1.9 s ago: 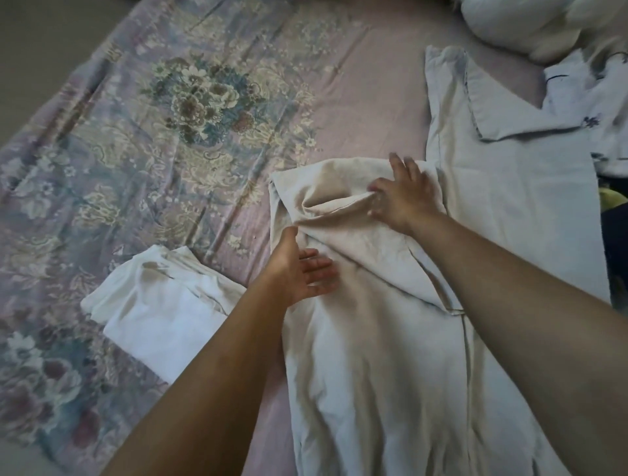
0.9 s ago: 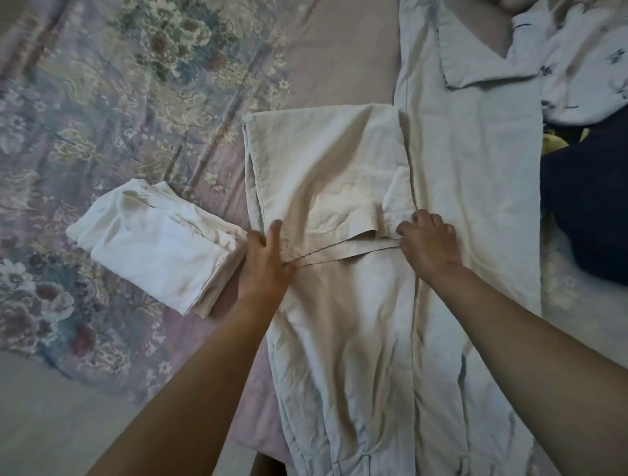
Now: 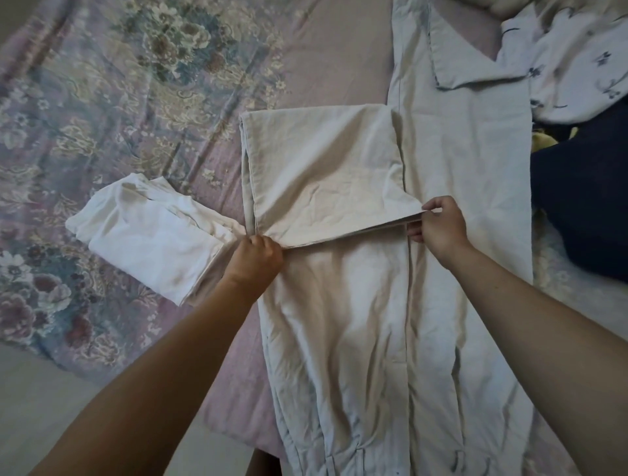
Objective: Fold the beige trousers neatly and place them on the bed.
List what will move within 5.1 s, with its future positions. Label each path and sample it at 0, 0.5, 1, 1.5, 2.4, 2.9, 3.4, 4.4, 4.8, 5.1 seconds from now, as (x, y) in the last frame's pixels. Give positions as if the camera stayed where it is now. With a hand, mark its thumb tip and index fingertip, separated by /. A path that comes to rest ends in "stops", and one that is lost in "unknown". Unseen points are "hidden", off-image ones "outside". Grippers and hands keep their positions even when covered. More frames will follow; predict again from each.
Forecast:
beige trousers: (402, 260) (400, 270) (402, 271) (403, 270) (390, 256) (407, 238) (411, 202) (415, 249) (402, 271) (405, 276)
left hand: (253, 250)/(254, 264) (243, 284)/(249, 287) (281, 278)/(277, 249) (305, 275)/(294, 251) (319, 248)/(313, 212) (409, 158)/(400, 133) (425, 149)/(426, 119) (414, 158)/(399, 166) (415, 246)/(400, 236) (414, 242)/(402, 227)
right hand: (431, 215)/(424, 209) (408, 246)/(398, 254) (412, 243)/(411, 252) (409, 240)/(408, 250) (351, 241)/(360, 208) (436, 167)/(437, 149) (440, 105)/(446, 77) (556, 206)/(564, 193) (553, 251)/(559, 240) (537, 260)/(532, 258)

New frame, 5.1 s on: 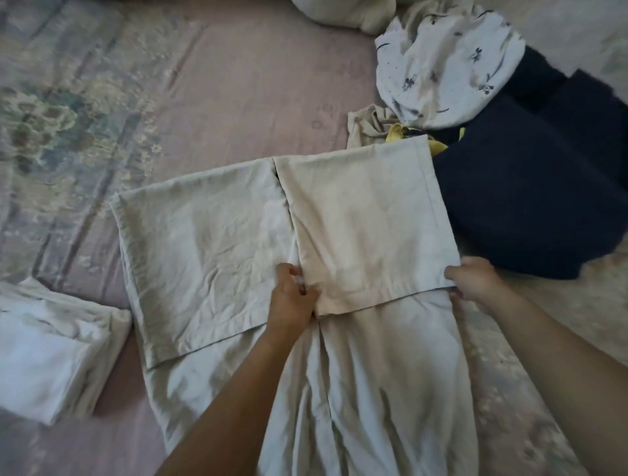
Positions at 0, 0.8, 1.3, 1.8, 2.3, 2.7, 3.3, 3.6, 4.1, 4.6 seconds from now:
beige trousers: (314, 324) (326, 326) (317, 320) (307, 317) (314, 331) (300, 335) (290, 337) (310, 327) (391, 310) (405, 317)
left hand: (314, 285)/(298, 273) (322, 287)/(298, 277) (351, 277)/(338, 245) (356, 277)/(352, 238) (215, 366)/(251, 310) (145, 364)/(210, 320) (132, 271)/(151, 277) (201, 223)/(221, 223) (396, 165)/(410, 168) (437, 177)/(446, 175)
right hand: (447, 274)/(442, 273) (460, 267)/(460, 278) (389, 280)/(397, 248) (378, 276)/(388, 244) (260, 405)/(279, 353) outside/(210, 431) outside outside (483, 445)/(478, 451) (494, 429)/(487, 446)

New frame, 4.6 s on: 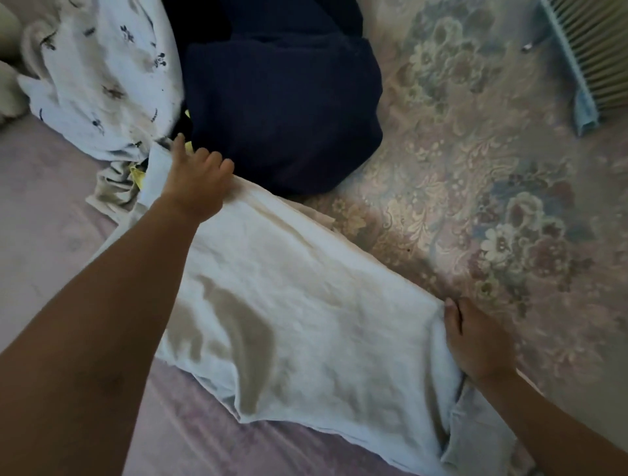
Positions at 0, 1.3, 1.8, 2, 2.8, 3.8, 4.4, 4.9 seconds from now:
beige trousers: (309, 314) (303, 322) (296, 331) (301, 328) (297, 329) hidden hidden hidden
left hand: (206, 182)/(213, 171) (204, 208)/(221, 193) (186, 220)/(199, 223) (177, 231)/(195, 221) (157, 193)/(173, 183) unknown
right hand: (449, 304)/(457, 324) (439, 327)/(460, 349) (434, 330)/(450, 353) (440, 331)/(460, 353) (439, 328)/(443, 336) outside unknown

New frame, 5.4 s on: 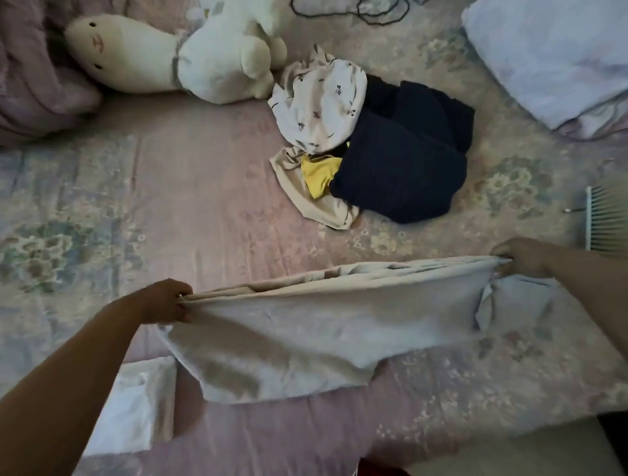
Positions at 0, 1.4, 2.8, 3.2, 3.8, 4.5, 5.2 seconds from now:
beige trousers: hidden (337, 297) (357, 289) (383, 283) (379, 286) (381, 290) (346, 297)

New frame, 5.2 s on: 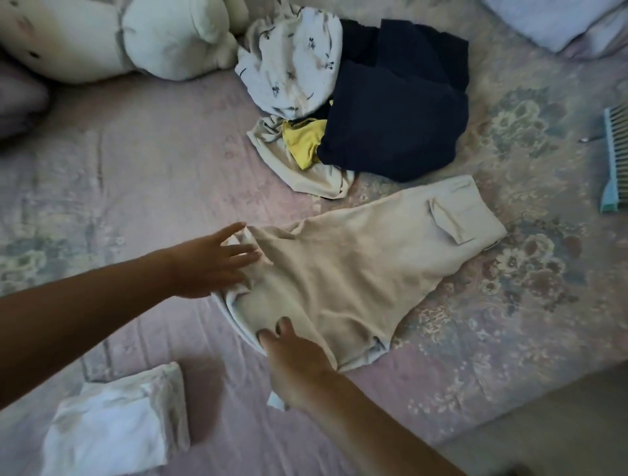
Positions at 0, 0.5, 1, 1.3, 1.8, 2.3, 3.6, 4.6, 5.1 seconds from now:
beige trousers: (353, 270) (345, 280) (386, 266) (390, 261) (392, 260) (381, 257) (446, 228) (458, 223) (455, 222)
left hand: (206, 279)/(234, 266) (193, 267)/(199, 269) (365, 235)/(373, 224) (367, 237)/(376, 224) (365, 224)/(384, 207) (369, 251)/(377, 229) (395, 191)/(406, 193) (451, 218)/(453, 193) (440, 247)/(438, 216)
right hand: (280, 356)/(267, 333) (271, 352)/(267, 340) (404, 321)/(400, 315) (409, 311)/(410, 297) (419, 301)/(424, 286) (354, 294)/(369, 274) (458, 269)/(445, 251) (453, 218)/(469, 195) (461, 209)/(461, 203)

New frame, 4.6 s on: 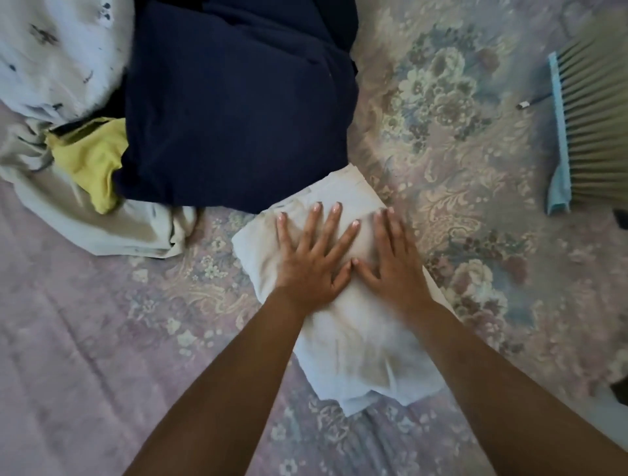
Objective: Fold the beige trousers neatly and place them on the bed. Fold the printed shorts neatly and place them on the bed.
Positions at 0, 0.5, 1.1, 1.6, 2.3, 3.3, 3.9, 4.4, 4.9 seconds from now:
beige trousers: (348, 290) (370, 272) (252, 351) (260, 354) (266, 340) outside outside outside outside
left hand: (350, 259)/(350, 218) (332, 318)/(327, 265) outside/(39, 438) (161, 449)/(153, 400) (128, 475)/(150, 430) outside outside outside (72, 305)/(75, 296)
right hand: (353, 258)/(375, 215) (354, 259)/(359, 240) outside (168, 471)/(200, 408) outside/(176, 436) outside outside outside (162, 293)/(130, 242)

